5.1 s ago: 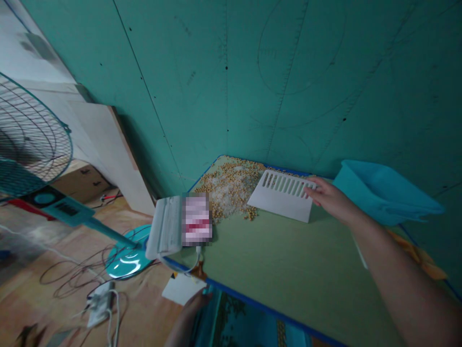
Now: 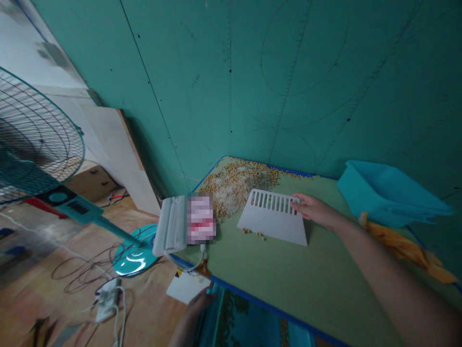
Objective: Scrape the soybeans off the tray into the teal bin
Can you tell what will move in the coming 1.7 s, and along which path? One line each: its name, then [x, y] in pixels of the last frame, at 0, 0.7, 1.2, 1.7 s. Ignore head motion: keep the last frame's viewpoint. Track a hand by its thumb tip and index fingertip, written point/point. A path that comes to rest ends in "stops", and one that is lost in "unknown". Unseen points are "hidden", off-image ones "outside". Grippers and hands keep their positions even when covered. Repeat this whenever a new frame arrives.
white slotted plastic scraper: [274, 216] [274, 218] [271, 221] [268, 229]
small cluster of soybeans: [254, 233] [255, 234] [252, 234] [251, 249]
right hand: [289, 204]/[287, 202] [289, 206]/[289, 208] [287, 210]/[289, 212] [281, 218]/[284, 219]

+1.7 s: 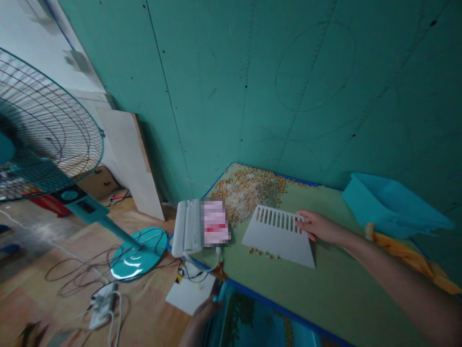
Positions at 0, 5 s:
white slotted plastic scraper: [279, 234] [296, 304]
right hand: [293, 224]/[295, 225] [318, 288]/[317, 289]

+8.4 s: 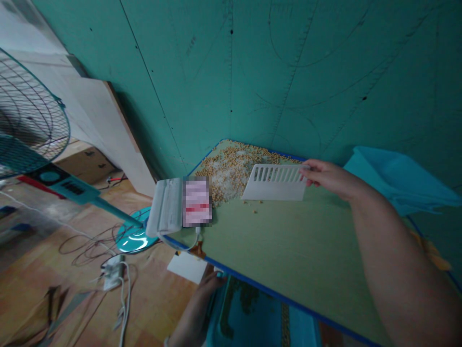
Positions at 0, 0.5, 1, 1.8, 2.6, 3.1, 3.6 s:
white slotted plastic scraper: [275, 182] [273, 184] [272, 186] [270, 189] [266, 194] [265, 196] [258, 204]
few loose soybeans: [254, 204] [254, 206] [254, 207] [255, 211] [256, 216] [256, 219] [255, 228]
right hand: [299, 170]/[299, 175] [297, 172]/[298, 177] [296, 173]/[297, 178] [293, 177]/[294, 182] [286, 183]/[286, 185] [286, 185]/[285, 188] [280, 191]/[280, 195]

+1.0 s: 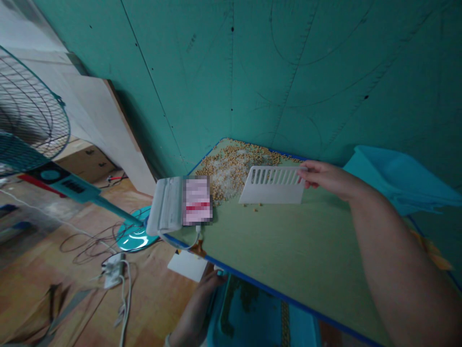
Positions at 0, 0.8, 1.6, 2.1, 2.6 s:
white slotted plastic scraper: [273, 185] [271, 188] [267, 194] [266, 195] [258, 203]
few loose soybeans: [254, 206] [256, 210] [257, 215] [256, 218] [256, 227]
right hand: [297, 172]/[298, 177] [294, 176]/[295, 181] [287, 182]/[287, 184] [286, 184]/[285, 187] [280, 190]/[281, 194]

